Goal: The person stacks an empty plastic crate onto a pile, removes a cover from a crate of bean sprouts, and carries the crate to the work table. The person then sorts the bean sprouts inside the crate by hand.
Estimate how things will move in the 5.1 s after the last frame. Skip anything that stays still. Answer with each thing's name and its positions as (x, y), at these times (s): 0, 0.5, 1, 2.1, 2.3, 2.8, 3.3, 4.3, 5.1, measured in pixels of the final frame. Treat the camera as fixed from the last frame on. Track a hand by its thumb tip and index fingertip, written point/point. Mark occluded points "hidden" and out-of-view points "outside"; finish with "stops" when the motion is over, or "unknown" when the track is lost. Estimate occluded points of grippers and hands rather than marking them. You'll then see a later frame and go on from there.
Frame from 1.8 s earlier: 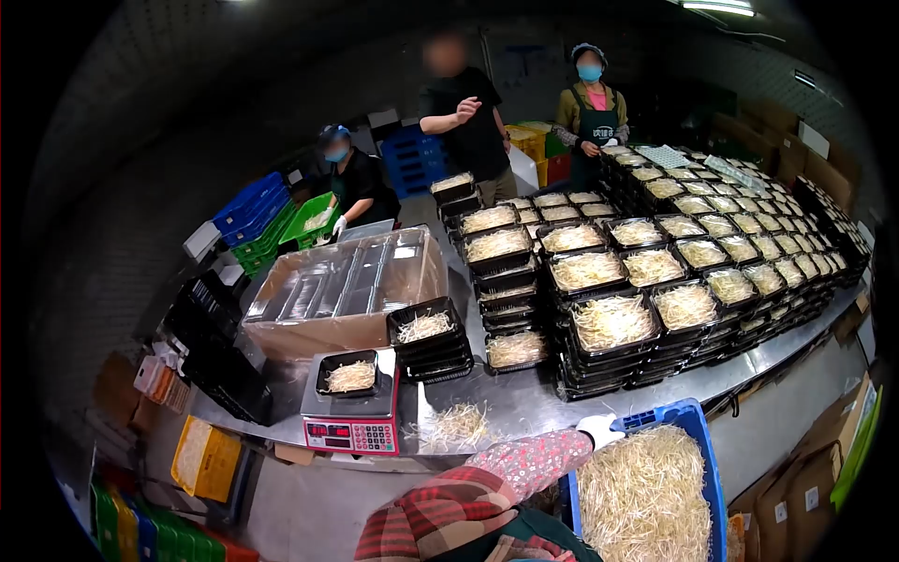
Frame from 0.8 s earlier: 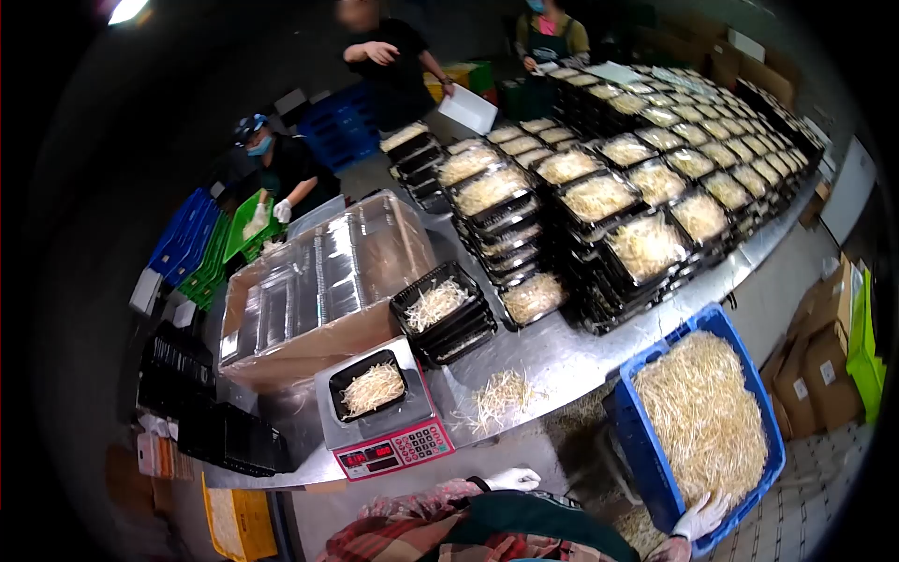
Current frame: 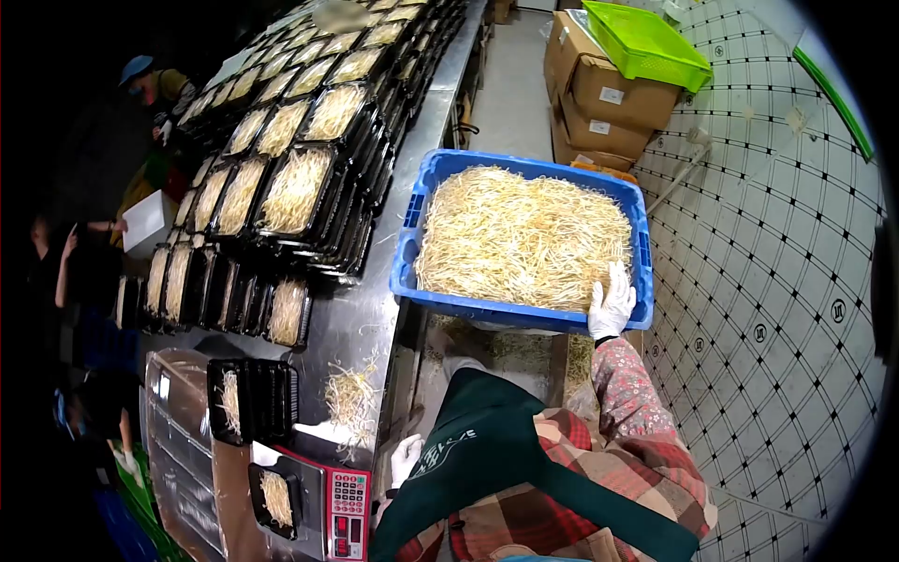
left hand: (418, 441)/(419, 436) (426, 422)/(431, 419) (431, 426)/(435, 420) (411, 438)/(412, 432) (411, 438)/(413, 431) (414, 438)/(418, 432) (420, 432)/(424, 427) (439, 434)/(442, 428) (437, 440)/(440, 433)
right hand: (597, 285)/(614, 264) (599, 286)/(619, 265) (599, 287)/(616, 265) (599, 281)/(613, 261) (600, 282)/(613, 262) (598, 284)/(611, 265) (595, 285)/(608, 274) (592, 285)/(600, 266) (583, 287)/(592, 267)

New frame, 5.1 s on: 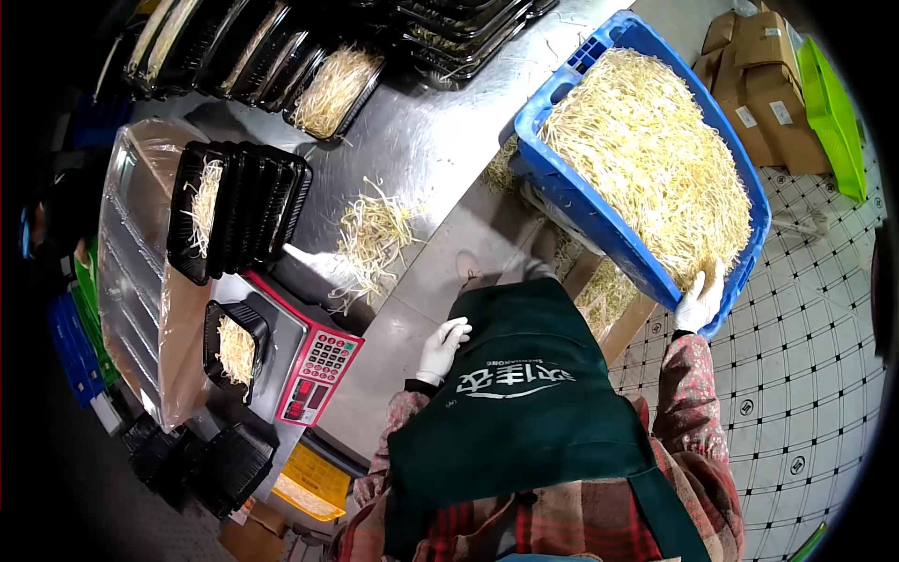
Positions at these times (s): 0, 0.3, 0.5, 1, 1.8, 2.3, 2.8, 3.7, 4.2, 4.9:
left hand: (460, 329)/(464, 319) (467, 327)/(471, 318) (466, 334)/(470, 326) (494, 350)/(493, 343) (507, 350)/(506, 346) (462, 421)/(465, 417) (415, 453)/(418, 446) (409, 386)/(414, 380) (387, 401)/(391, 395) (385, 386)/(389, 381)
right hand: (702, 273)/(719, 263) (703, 273)/(719, 262) (702, 272)/(717, 261) (686, 275)/(694, 250) (687, 275)/(694, 250) (683, 272)/(694, 249) (688, 272)/(704, 253) stops

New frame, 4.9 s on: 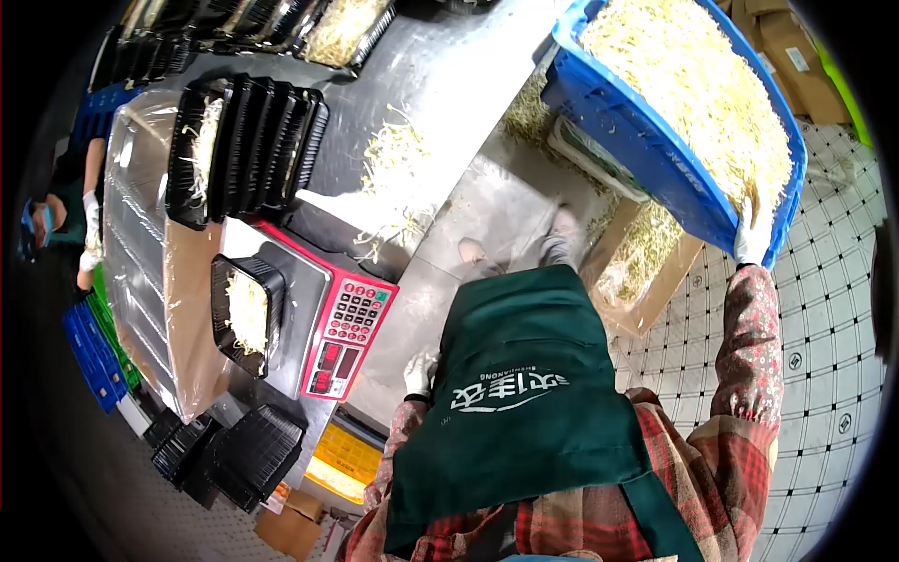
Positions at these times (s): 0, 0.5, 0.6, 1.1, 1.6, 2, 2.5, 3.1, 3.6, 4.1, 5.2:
left hand: (422, 349)/(426, 343) (417, 320)/(419, 317) (423, 311)/(425, 308) (437, 325)/(440, 322) (477, 297)/(481, 293) (527, 261)/(527, 256) (557, 221)/(555, 214) (553, 242)/(552, 235) (551, 216)/(548, 208) (557, 233)/(554, 224) (457, 250)/(455, 237)
right hand: (748, 199)/(758, 181) (749, 200)/(763, 183) (748, 199)/(764, 182) (745, 198)/(760, 182) (747, 197)/(762, 180) (751, 206)/(766, 187) (762, 207)/(780, 189) (756, 200)/(776, 183) (757, 206)/(779, 188) (762, 208)/(783, 189) (754, 203)/(772, 187)

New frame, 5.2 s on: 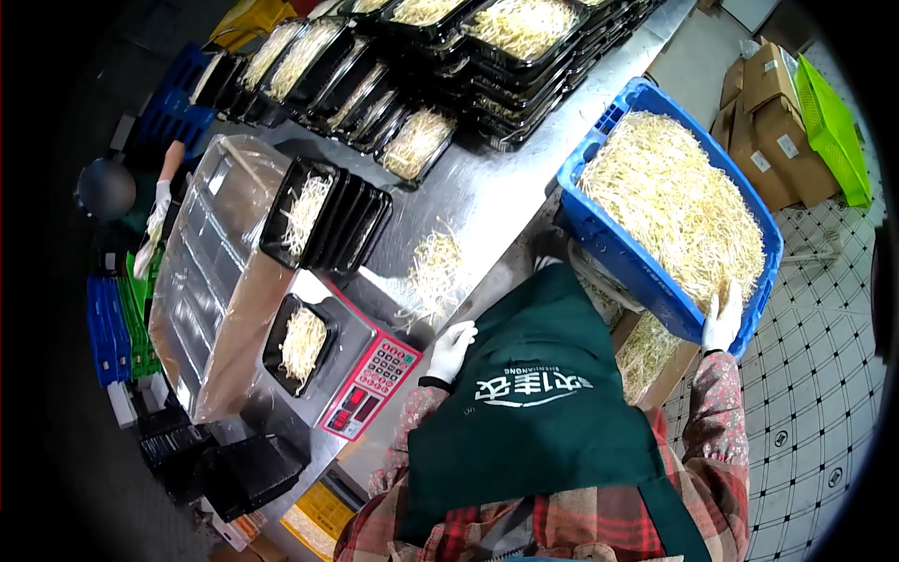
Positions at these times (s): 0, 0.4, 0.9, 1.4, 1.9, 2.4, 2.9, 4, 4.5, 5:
left hand: (472, 334)/(473, 325) (475, 342)/(477, 335) (485, 334)/(487, 327) (473, 333)/(477, 324) (491, 342)/(493, 333) (514, 346)/(517, 339) (537, 354)/(539, 351) (635, 255)/(634, 252) (676, 258)/(686, 233) (677, 252)/(678, 240)
right hand: (717, 296)/(734, 280) (718, 295)/(733, 279) (720, 297)/(737, 282) (722, 299)/(737, 284) (724, 304)/(738, 289) (722, 304)/(741, 288) (721, 303)/(741, 289) (728, 305)/(752, 293) (745, 322)/(755, 313) (742, 317)/(745, 310)

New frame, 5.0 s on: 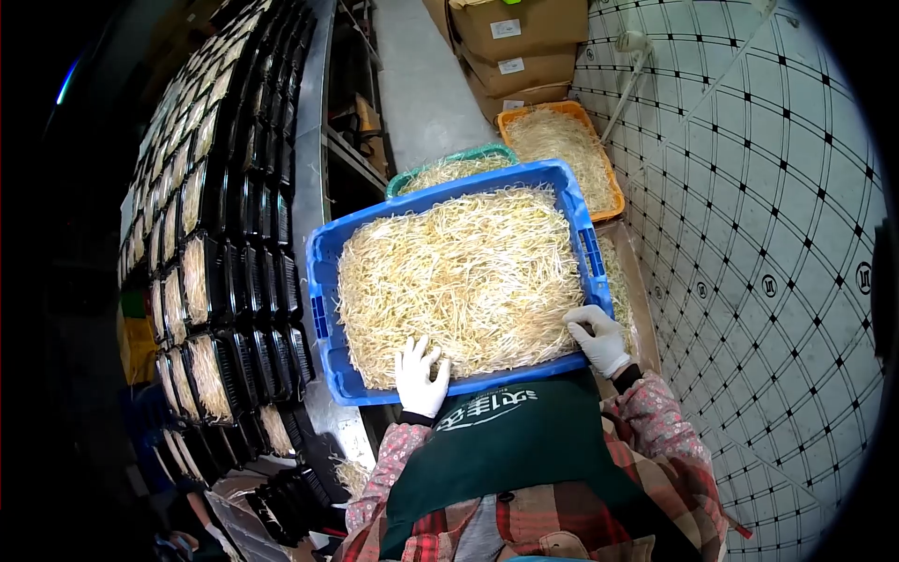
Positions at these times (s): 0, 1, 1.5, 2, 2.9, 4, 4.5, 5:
small tuft of bean sprouts: (570, 318) (584, 229) (577, 229) (560, 226) (429, 270) hidden hidden hidden
handful of bean sprouts: hidden hidden hidden hidden hidden (333, 277) (292, 278) (341, 336)
right hand: (572, 326)/(570, 315) (592, 232)/(589, 222) (588, 236)/(585, 225) (568, 232)/(564, 219) (442, 282)/(429, 266) (339, 307)/(326, 269) (294, 289)/(296, 279) (344, 350)/(340, 330)

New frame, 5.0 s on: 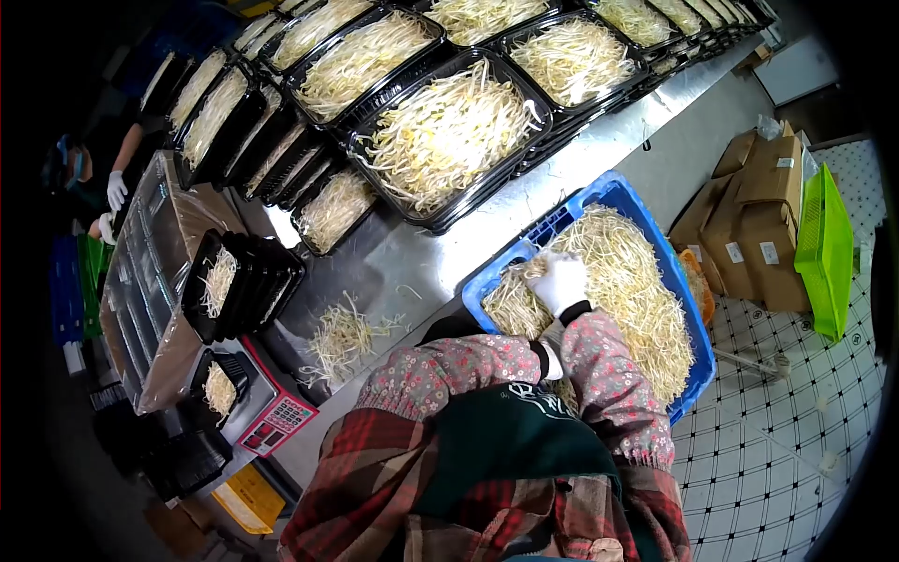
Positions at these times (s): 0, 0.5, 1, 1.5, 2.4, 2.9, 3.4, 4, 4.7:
handful of bean sprouts: (541, 263) (508, 281) (513, 296) (711, 397) hidden hidden hidden hidden hidden
handful of bean sprouts: hidden hidden hidden hidden hidden (502, 291) (525, 304) (571, 341) (697, 399)
left hand: (592, 371)/(598, 333) (579, 383)/(580, 365) (569, 397)/(570, 378) (575, 390)/(597, 363) (537, 383)/(556, 359) (565, 402)/(574, 377) (564, 397)/(567, 360) (497, 367)/(504, 358) (517, 328)/(525, 317)
right hand: (528, 274)/(546, 257) (504, 312)/(518, 270) (510, 310)/(517, 284) (697, 398)/(711, 385) (684, 432)/(686, 431) (501, 312)/(506, 289) (536, 311)/(531, 284) (551, 366)/(569, 322) (701, 419)/(719, 397)

